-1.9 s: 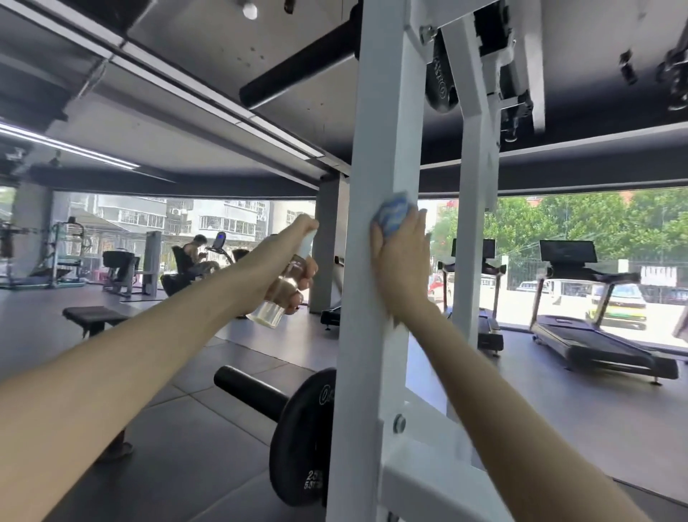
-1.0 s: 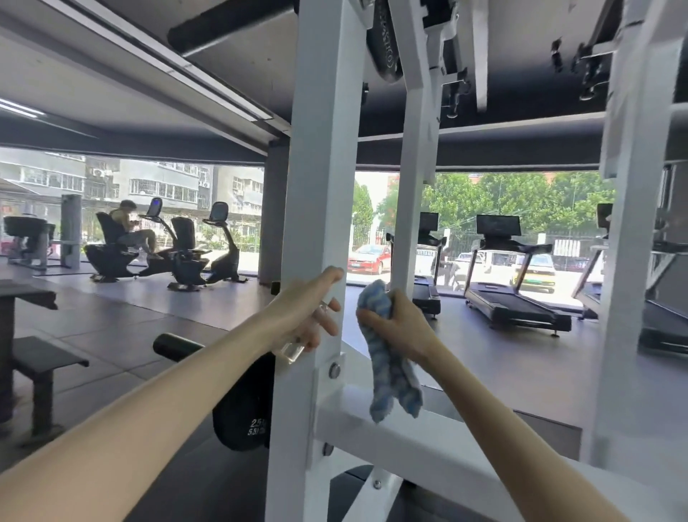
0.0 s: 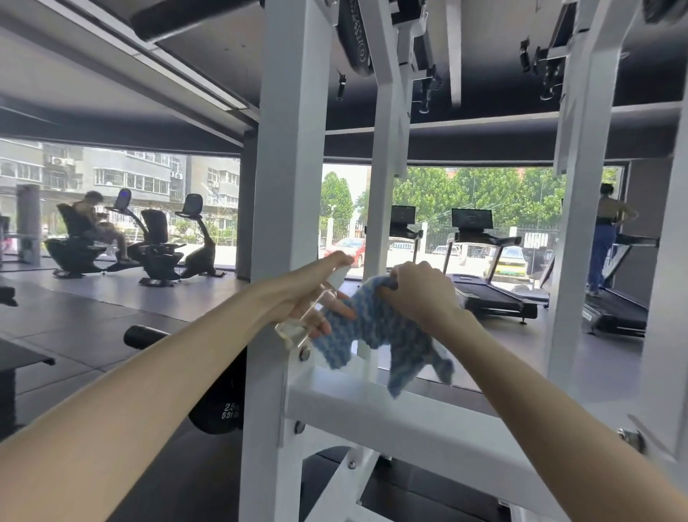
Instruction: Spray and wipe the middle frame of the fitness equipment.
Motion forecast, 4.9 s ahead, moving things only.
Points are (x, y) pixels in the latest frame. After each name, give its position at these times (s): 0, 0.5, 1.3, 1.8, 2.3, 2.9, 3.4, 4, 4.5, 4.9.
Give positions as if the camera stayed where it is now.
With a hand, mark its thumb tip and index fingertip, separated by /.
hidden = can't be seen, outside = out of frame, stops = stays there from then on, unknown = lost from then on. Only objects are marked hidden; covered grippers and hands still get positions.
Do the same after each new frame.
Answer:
small clear spray bottle: (310, 316) (329, 321) (295, 319) (287, 326) (278, 355) (298, 370) (321, 380) (249, 392) (235, 394) (175, 393)
blue patterned cleaning cloth: (378, 328) (369, 328) (335, 380) (343, 337) (324, 400) (450, 443) (457, 436) (312, 383) (426, 434) (289, 342)
left hand: (354, 262)/(349, 307) (374, 269)/(376, 323) (338, 266)/(338, 313) (328, 271)/(325, 319) (324, 297)/(305, 338) (340, 318)/(323, 361) (365, 324)/(347, 370) (297, 330)/(281, 375) (280, 334)/(266, 380) (222, 328)/(210, 375)
right hand: (381, 278)/(395, 282) (373, 294)/(367, 308) (324, 357)/(328, 340) (334, 333)/(340, 323) (303, 392)/(326, 362) (429, 405)/(442, 406) (460, 411)/(471, 413) (300, 387)/(307, 396) (435, 421)/(438, 426) (277, 331)/(285, 334)

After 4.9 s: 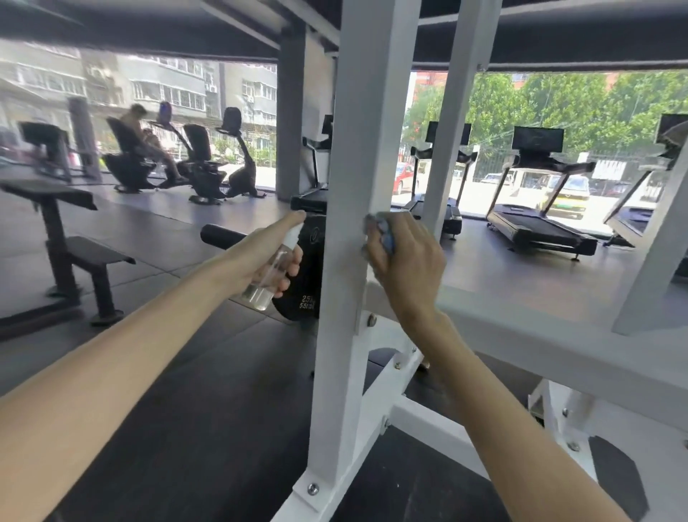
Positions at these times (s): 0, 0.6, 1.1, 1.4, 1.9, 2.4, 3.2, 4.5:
small clear spray bottle: (272, 273) (256, 226) (278, 234) (287, 204) (304, 245) (273, 384) outside outside
blue patterned cleaning cloth: (381, 234) (344, 116) (343, 117) (347, 94) (376, 204) (341, 336) (324, 423) outside
left hand: (311, 217)/(303, 260) (289, 154)/(286, 206) (313, 163)/(307, 214) (322, 128)/(316, 182) (334, 183)/(331, 227) (309, 331)/(297, 373) (281, 478)/(276, 517) outside
right hand: (369, 221)/(375, 226) (345, 151)/(332, 117) (344, 151)/(342, 136) (344, 139)/(339, 120) (351, 211)/(394, 191) (334, 353)/(316, 334) (318, 443)/(307, 429) outside

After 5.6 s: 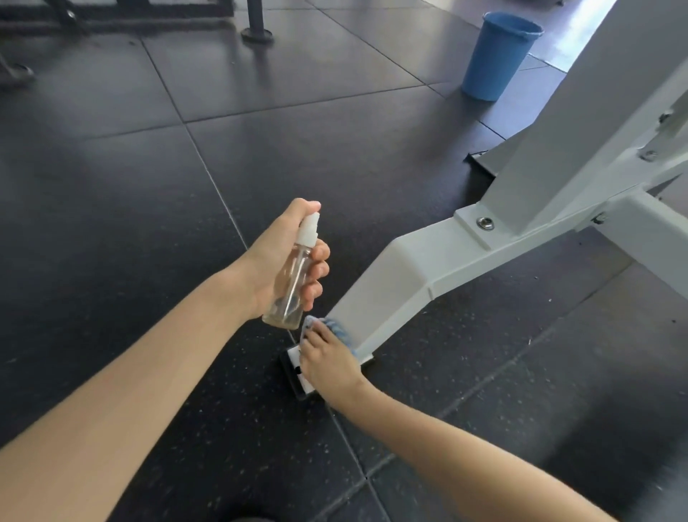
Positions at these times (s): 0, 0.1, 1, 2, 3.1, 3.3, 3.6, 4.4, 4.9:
small clear spray bottle: (294, 280) (293, 283) (373, 261) (439, 225) (589, 53) outside outside (592, 64) (652, 253)
blue patterned cleaning cloth: (332, 333) (361, 268) (483, 261) (591, 166) outside outside outside (524, 181) outside
left hand: (330, 207)/(314, 259) (333, 210)/(315, 263) (425, 188)/(407, 247) (486, 153)/(474, 210) outside/(660, 9) outside outside outside/(677, 20) outside
right hand: (313, 353)/(308, 338) (345, 282)/(335, 284) (507, 257)/(519, 249) (636, 156)/(648, 141) outside outside outside (521, 202)/(501, 203) outside

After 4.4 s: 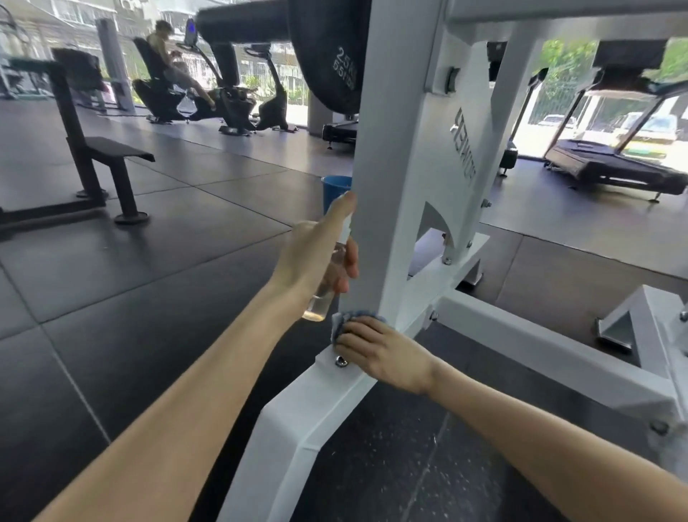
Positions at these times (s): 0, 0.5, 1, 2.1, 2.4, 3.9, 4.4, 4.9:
small clear spray bottle: (326, 282) (445, 359) (468, 344) (439, 342) (451, 338) (532, 374) (558, 415) (602, 433)
blue patterned cleaning cloth: (353, 325) (527, 328) (596, 360) (457, 293) (530, 320) outside outside outside
left hand: (356, 191)/(358, 254) (479, 295)/(472, 343) (500, 304)/(495, 328) (446, 288)/(453, 316) (461, 289)/(465, 316) (555, 327)/(553, 360) (598, 364)/(592, 403) (664, 379)/(651, 426)
right hand: (353, 344)/(345, 343) (541, 354)/(519, 328) (594, 356)/(600, 348) (459, 301)/(456, 295) (514, 338)/(531, 318) (670, 424)/outside (647, 492)/(649, 469) outside

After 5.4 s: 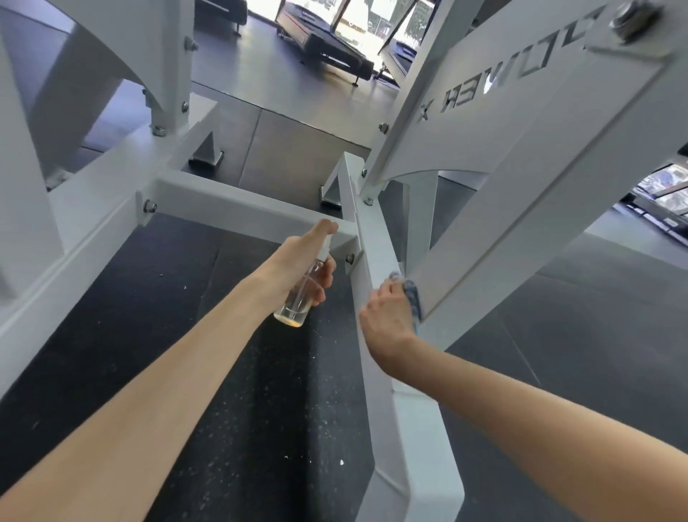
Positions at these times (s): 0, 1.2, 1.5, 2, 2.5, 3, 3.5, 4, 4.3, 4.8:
small clear spray bottle: (302, 291) (304, 346) (287, 327) (228, 276) (142, 227) (79, 237) outside outside outside outside
blue patterned cleaning cloth: (410, 297) (415, 277) (375, 320) (354, 275) (247, 282) (297, 298) (104, 167) (111, 200) (109, 229) (172, 170)
left hand: (340, 227)/(333, 271) (333, 286)/(328, 320) (316, 268)/(314, 309) (254, 244)/(250, 249) (157, 195)/(163, 253) (118, 208)/(162, 253) (41, 195)/(63, 266) outside outside outside
right hand: (378, 311)/(379, 295) (384, 291)/(377, 279) (345, 335)/(348, 336) (329, 286)/(322, 280) (240, 260)/(231, 260) (285, 275)/(279, 276) (108, 150)/(102, 146) (69, 163)/(88, 167) (77, 203)/(75, 218) (177, 188)/(166, 166)

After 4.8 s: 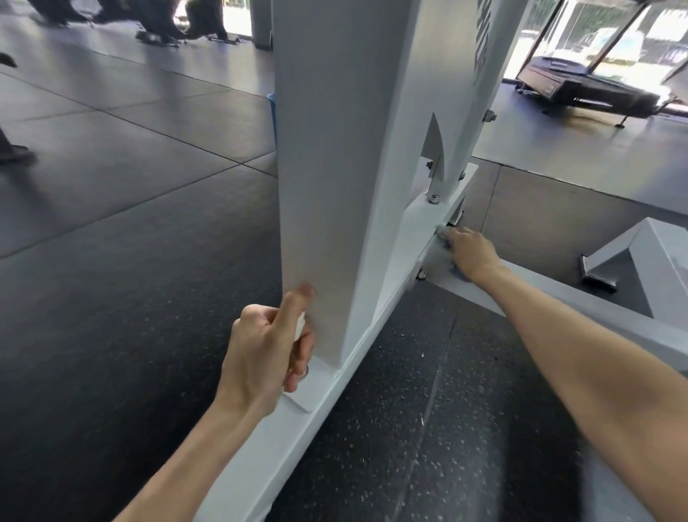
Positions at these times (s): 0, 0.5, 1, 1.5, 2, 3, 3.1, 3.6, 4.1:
small clear spray bottle: (298, 329) (290, 352) (280, 356) (230, 400) (120, 469) outside outside outside outside
blue patterned cleaning cloth: (446, 239) (410, 279) (349, 365) (308, 424) outside outside outside outside outside
left hand: (317, 293)/(301, 352) (316, 291)/(303, 357) (306, 284)/(299, 348) (253, 303)/(257, 382) (152, 344)/(150, 441) outside outside outside outside
right hand: (447, 258)/(440, 235) (410, 278)/(418, 265) (366, 344)/(383, 318) (314, 426)/(340, 385) outside/(290, 489) outside outside outside outside

